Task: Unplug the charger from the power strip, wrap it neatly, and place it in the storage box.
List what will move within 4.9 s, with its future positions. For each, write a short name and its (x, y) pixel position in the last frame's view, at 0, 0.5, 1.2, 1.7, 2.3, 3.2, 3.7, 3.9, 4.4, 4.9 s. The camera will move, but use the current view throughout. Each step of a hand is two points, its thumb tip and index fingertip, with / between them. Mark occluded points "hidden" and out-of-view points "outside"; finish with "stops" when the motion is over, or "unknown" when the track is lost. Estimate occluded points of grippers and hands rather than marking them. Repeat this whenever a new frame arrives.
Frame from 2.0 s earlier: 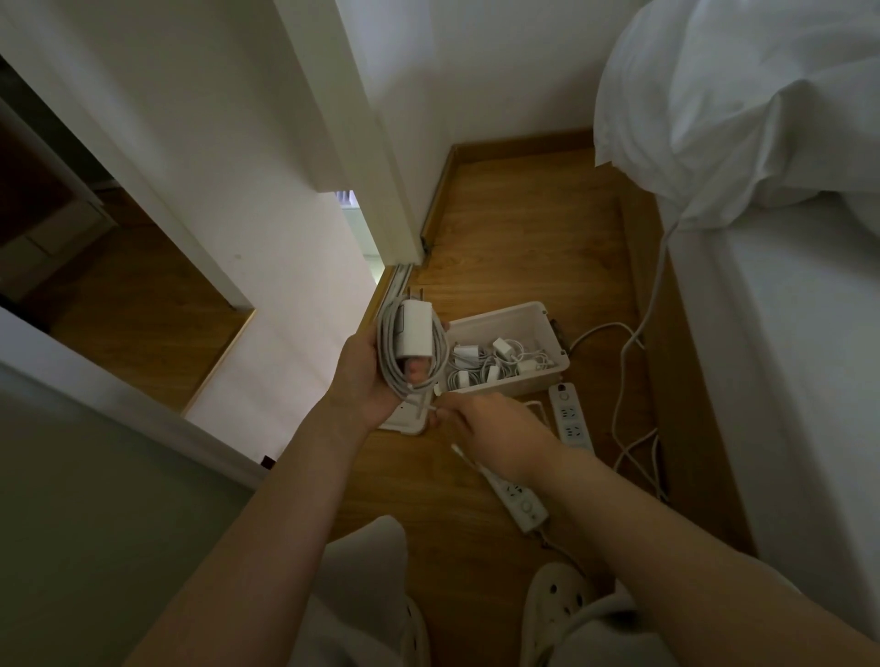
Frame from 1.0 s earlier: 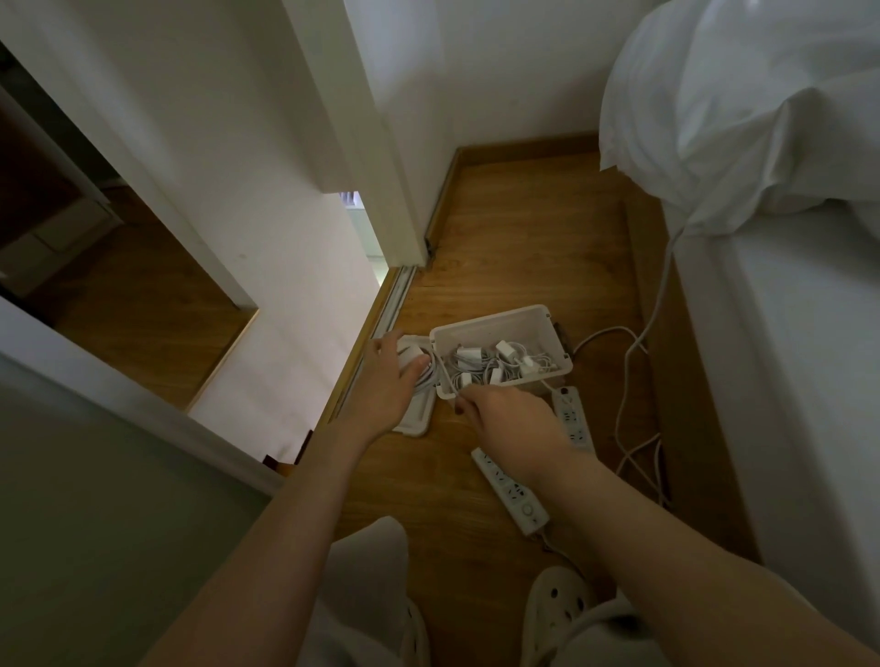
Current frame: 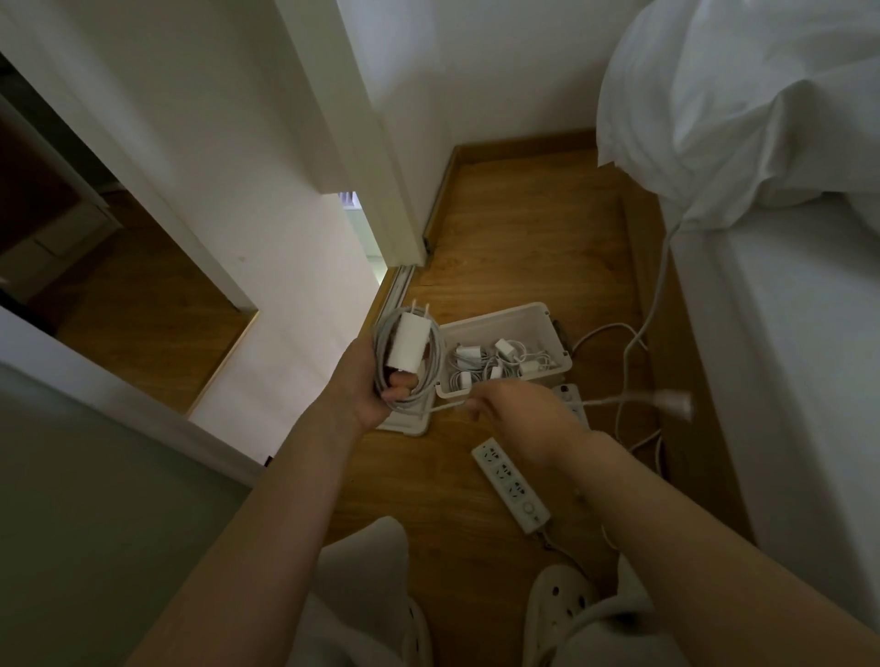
white charger with coiled cable: (408, 349) (427, 408) (431, 410) (466, 358) (423, 353) (449, 348) (450, 351) (456, 359) (455, 361) (461, 369)
left hand: (403, 320)/(428, 332) (430, 354)/(438, 382) (421, 335)/(427, 357) (467, 330)/(482, 336) (426, 324)/(427, 328) (452, 318)/(471, 321) (447, 316)/(475, 324) (460, 326)/(484, 333) (460, 328)/(481, 330) (472, 337)/(484, 338)
right hand: (476, 397)/(470, 415) (490, 363)/(477, 357) (439, 384)/(448, 383) (490, 354)/(490, 384) (487, 338)/(455, 365) (496, 353)/(484, 363) (491, 363)/(475, 369) (493, 370)/(488, 380) (485, 361)/(475, 377) (477, 357)/(473, 361)

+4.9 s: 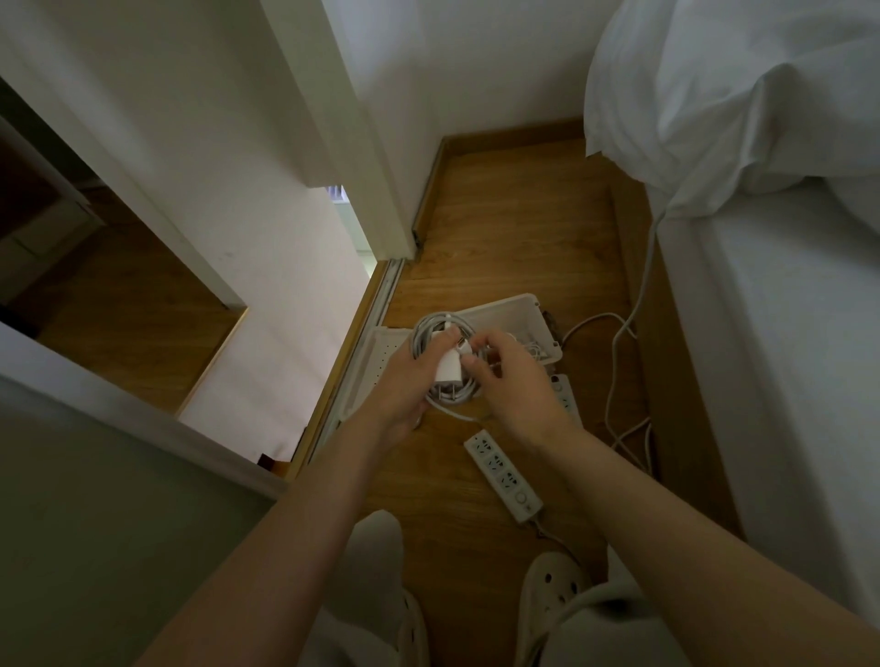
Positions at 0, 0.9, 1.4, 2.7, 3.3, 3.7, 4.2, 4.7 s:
white charger with coiled cable: (448, 360) (450, 345) (424, 350) (450, 354) (448, 361) (448, 361) (461, 359) (461, 377)
left hand: (459, 328)/(471, 329) (449, 314)/(472, 317) (421, 323)/(438, 322) (454, 324)/(476, 329) (452, 333)/(468, 338) (460, 335)/(467, 338) (458, 319)/(487, 340) (474, 338)/(487, 357)
right hand: (464, 348)/(460, 352) (458, 314)/(447, 317) (519, 296)/(493, 296) (461, 352)/(487, 324) (462, 360)/(480, 324) (464, 357)/(487, 335) (494, 365)/(488, 337) (479, 334)/(488, 356)

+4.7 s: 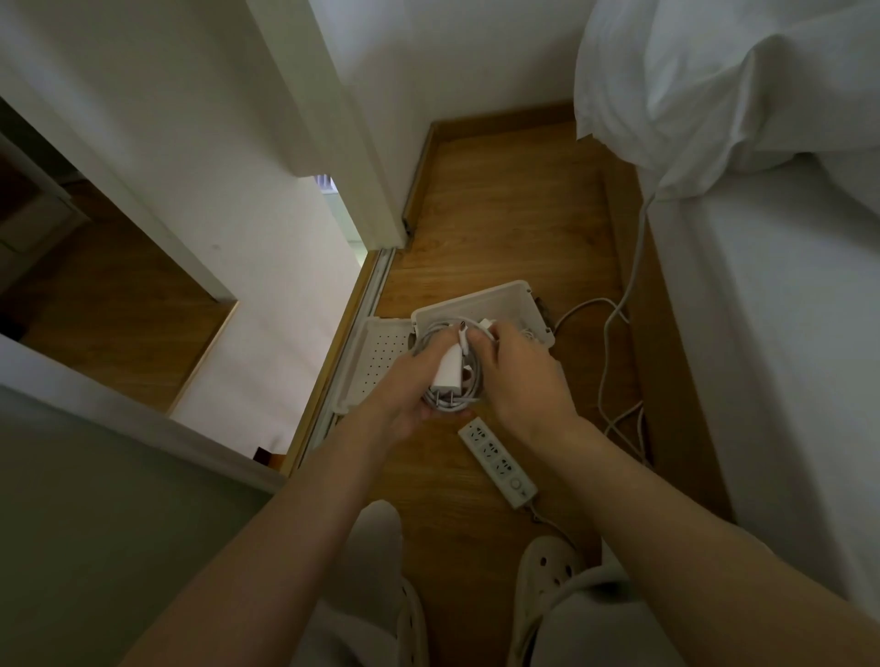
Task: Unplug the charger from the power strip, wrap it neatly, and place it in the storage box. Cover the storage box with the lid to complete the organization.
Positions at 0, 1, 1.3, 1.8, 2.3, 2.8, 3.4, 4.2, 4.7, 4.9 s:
white charger with coiled cable: (450, 366) (432, 364) (428, 365) (446, 363) (483, 368) (454, 344) (479, 360) (448, 337) stops
left hand: (462, 325)/(476, 345) (422, 306)/(464, 341) (435, 321)/(459, 342) (450, 318)/(468, 343) (491, 328)/(502, 347) (441, 304)/(467, 321) (468, 368)/(471, 371) (430, 383)/(438, 372) (413, 420)/(405, 402) (421, 425)/(405, 413)
right hand: (467, 321)/(477, 344) (442, 337)/(433, 318) (439, 359)/(426, 339) (446, 330)/(445, 325) (544, 301)/(527, 299) (453, 325)/(451, 324) (474, 401)/(491, 374) (456, 359)/(468, 326) (455, 373)/(455, 361) (469, 378)/(451, 364)

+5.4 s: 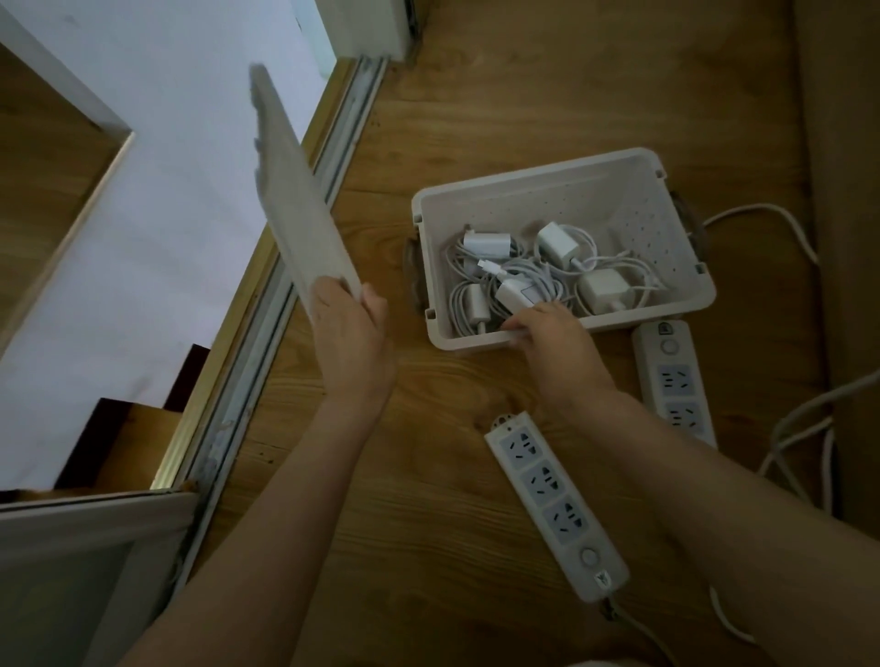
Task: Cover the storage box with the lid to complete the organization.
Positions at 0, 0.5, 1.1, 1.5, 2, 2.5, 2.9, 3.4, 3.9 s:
white perforated box lid: (303, 204) (496, 207) (501, 224) (569, 250) (561, 249) (484, 289) (481, 292) (473, 289) (471, 292)
white plastic storage box: (560, 249) (560, 249) (560, 249) (560, 249) (565, 267) (487, 303) (483, 305) (478, 303) (474, 304)
left hand: (358, 283)/(356, 289) (463, 326)/(464, 312) (422, 340)/(421, 329) (468, 367)/(468, 348) (441, 308)/(409, 302) (350, 332)/(369, 332) (364, 336)/(361, 337) (489, 323)/(489, 293) (491, 330)/(491, 300)
right hand: (524, 341)/(502, 313) (592, 345)/(580, 295) (543, 279)/(503, 257) (590, 338)/(556, 309) (568, 328)/(556, 310) (490, 374)/(473, 360) (488, 377)/(466, 361) (586, 310)/(625, 248) (615, 328)/(604, 279)

